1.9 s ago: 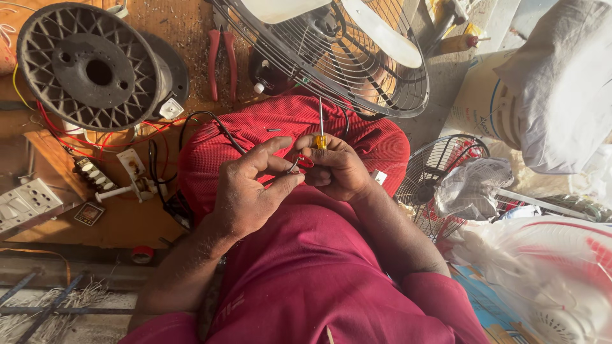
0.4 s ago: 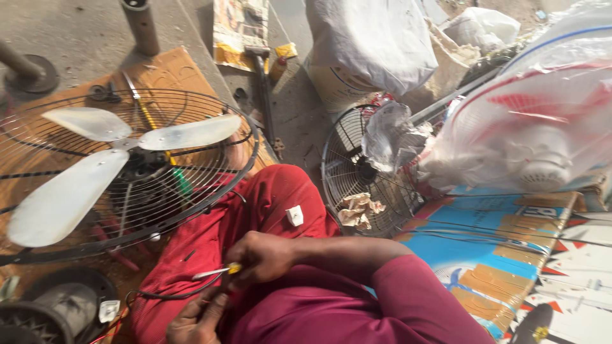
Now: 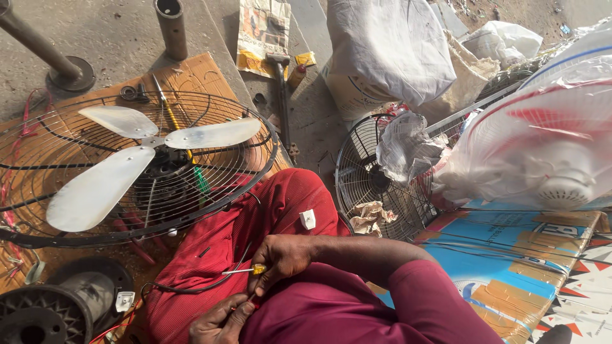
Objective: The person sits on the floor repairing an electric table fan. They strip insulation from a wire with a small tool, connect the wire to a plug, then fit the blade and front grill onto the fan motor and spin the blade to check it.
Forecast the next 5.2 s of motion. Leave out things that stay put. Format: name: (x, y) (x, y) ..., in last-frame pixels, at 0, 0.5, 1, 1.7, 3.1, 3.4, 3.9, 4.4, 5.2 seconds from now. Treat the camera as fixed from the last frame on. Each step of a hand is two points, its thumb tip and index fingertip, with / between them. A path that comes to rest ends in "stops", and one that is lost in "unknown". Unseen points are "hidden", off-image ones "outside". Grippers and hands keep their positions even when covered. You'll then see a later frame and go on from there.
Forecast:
yellow-handled screwdriver: (249, 270) (252, 272) (232, 270) (249, 252) (252, 247) (252, 246) (266, 235) (266, 225) (265, 225)
black power cord: (186, 290) (204, 292) (188, 285) (171, 275) (173, 271) (173, 271) (170, 270) (183, 273) (181, 271)
small red plug piece: hidden hidden hidden hidden hidden hidden hidden (252, 249) (245, 235)
left hand: (249, 305)/(246, 299) (257, 300)/(254, 292) (232, 290)/(228, 280) (206, 269)/(198, 264) (219, 261)/(206, 262) (219, 261)/(206, 262) (217, 260)/(206, 258) (243, 261)/(236, 257) (236, 255)/(223, 258)
right hand: (260, 295)/(253, 292) (265, 295)/(261, 290) (246, 287)/(235, 279) (264, 253)/(256, 246) (259, 241)/(260, 246) (258, 240)/(261, 242) (270, 248)/(258, 235) (252, 238)/(249, 238) (255, 240)/(253, 243)

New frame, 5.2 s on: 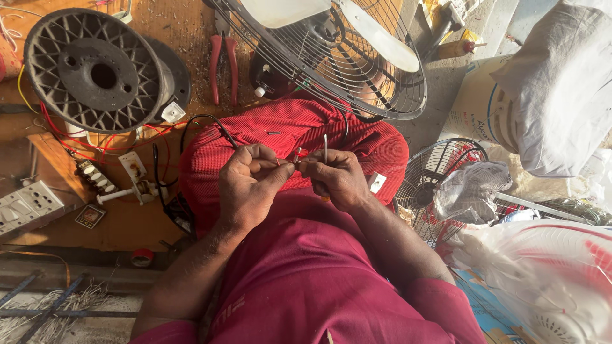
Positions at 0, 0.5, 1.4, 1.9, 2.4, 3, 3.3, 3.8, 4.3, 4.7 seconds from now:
yellow-handled screwdriver: (325, 161) (327, 161) (336, 141) (311, 157) (307, 153) (316, 153) (321, 154) (330, 154) stops
left hand: (286, 166)/(274, 159) (290, 168)/(276, 160) (278, 166)/(266, 154) (275, 165)/(259, 149) (269, 162)/(258, 156) (271, 153)/(259, 147) (272, 154)/(272, 145) (272, 158)/(277, 153) (279, 164)/(284, 157) (274, 165)/(279, 158)
right hand: (307, 165)/(302, 166) (303, 166)/(305, 163) (317, 150)/(314, 150) (294, 165)/(287, 159) (293, 174)/(290, 168) (289, 162)/(296, 154) (295, 163)/(297, 161) (308, 155)/(305, 150) (296, 160)/(296, 149) (301, 159)/(301, 159)

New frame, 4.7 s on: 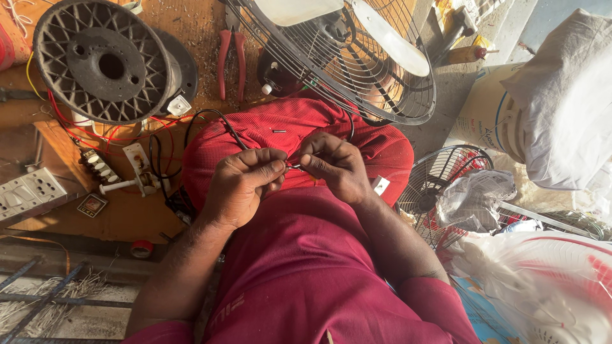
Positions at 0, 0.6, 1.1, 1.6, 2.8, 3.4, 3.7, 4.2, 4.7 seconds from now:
yellow-handled screwdriver: (332, 154) (331, 154) (329, 149) (369, 153) (395, 176) (394, 177) (393, 178) stops
black power cord: (234, 134) (232, 132) (233, 132) (239, 122) stops
left hand: (277, 164)/(282, 157) (276, 163)/(280, 159) (281, 164)/(281, 159) (60, 177)/(58, 175) (34, 186)/(31, 188) (43, 181)/(36, 180) (41, 180)/(33, 182) (38, 177)/(41, 179) (37, 178)/(34, 181)
right hand: (304, 158)/(304, 159) (310, 152)/(300, 154) (297, 154)/(293, 151) (348, 158)/(344, 157) (382, 163)/(372, 163) (382, 165)/(372, 165) (380, 165)/(372, 165) (378, 164)/(369, 165) (374, 165)/(367, 167)

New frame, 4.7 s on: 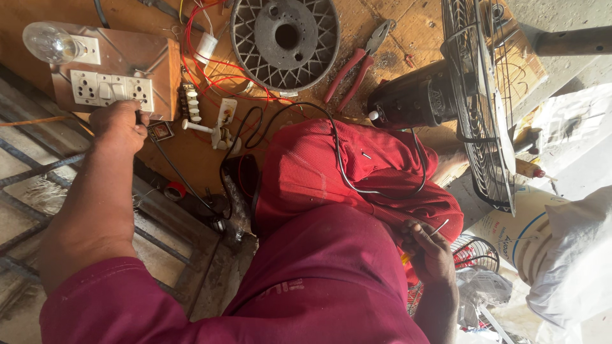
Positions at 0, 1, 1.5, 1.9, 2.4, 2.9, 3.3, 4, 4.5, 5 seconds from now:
yellow-handled screwdriver: (427, 239) (424, 238) (418, 235) (415, 233) (419, 227) (423, 225) (421, 227) (415, 231) stops
black power cord: (335, 132) (334, 131) (333, 135) (334, 138) (335, 132) (337, 130) (336, 130) (338, 156) (349, 150) (348, 151)
left hand: (143, 91)/(137, 91) (145, 92)/(136, 93) (150, 87)/(141, 87) (150, 83)/(134, 85) (145, 88)/(131, 88) (141, 86)/(124, 87) (130, 84)/(117, 89) (386, 135)/(385, 73) (393, 127)/(382, 53) (393, 126)/(386, 54)
right hand: (418, 224)/(410, 222) (415, 225)/(406, 222) (408, 222)/(398, 214) (403, 218)/(395, 211) (405, 219)/(397, 214) (406, 215)/(398, 208) (407, 217)/(400, 209) (402, 218)/(393, 212) stops

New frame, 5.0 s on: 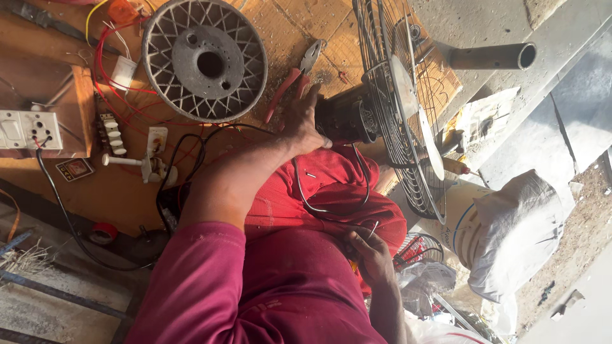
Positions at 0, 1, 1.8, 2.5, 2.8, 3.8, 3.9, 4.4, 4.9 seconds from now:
black power cord: (296, 170) (288, 176) (288, 177) (291, 177) (290, 177) (288, 148) stops
left hand: (336, 144)/(322, 75) (325, 120)/(308, 127) (327, 127)/(311, 129) (318, 130)/(316, 127) (324, 126)/(310, 132) (283, 161)/(271, 163) (227, 166)/(220, 166) (49, 141)/(35, 146) (32, 146)/(29, 141)

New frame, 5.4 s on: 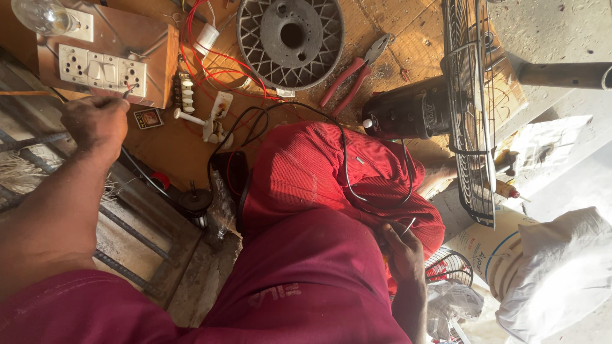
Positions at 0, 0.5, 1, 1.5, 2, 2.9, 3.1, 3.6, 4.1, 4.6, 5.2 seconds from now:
yellow-handled screwdriver: (402, 235) (401, 235) (401, 232) (396, 240) (393, 240) (406, 220) (400, 213) (387, 206) (396, 209) (394, 214) (397, 221)
black power cord: (343, 137) (342, 137) (342, 143) (340, 141) (338, 140) (356, 160) (348, 161) (345, 145) (345, 147) (347, 157) (348, 159)
small red plug piece: hidden hidden hidden hidden hidden (388, 205) (374, 196) (371, 198) (368, 200) (365, 202) hidden
left hand: (129, 83)/(124, 86) (131, 78)/(125, 75) (130, 79)/(121, 80) (128, 76)/(126, 77) (139, 91)/(134, 90) (329, 185)/(334, 176) (361, 201)/(363, 186) (364, 193)/(363, 189) (364, 198)/(368, 194) (362, 203)/(366, 190) (362, 203)/(367, 195)
right hand: (386, 220)/(379, 214) (386, 222)/(379, 216) (385, 223)/(377, 218) (380, 222)/(374, 222) (379, 224)/(372, 222) (389, 208)/(392, 183) (381, 198)/(382, 178) (366, 202)/(366, 184) (378, 200)/(377, 192) (371, 197)/(370, 188) (373, 208)/(371, 202)

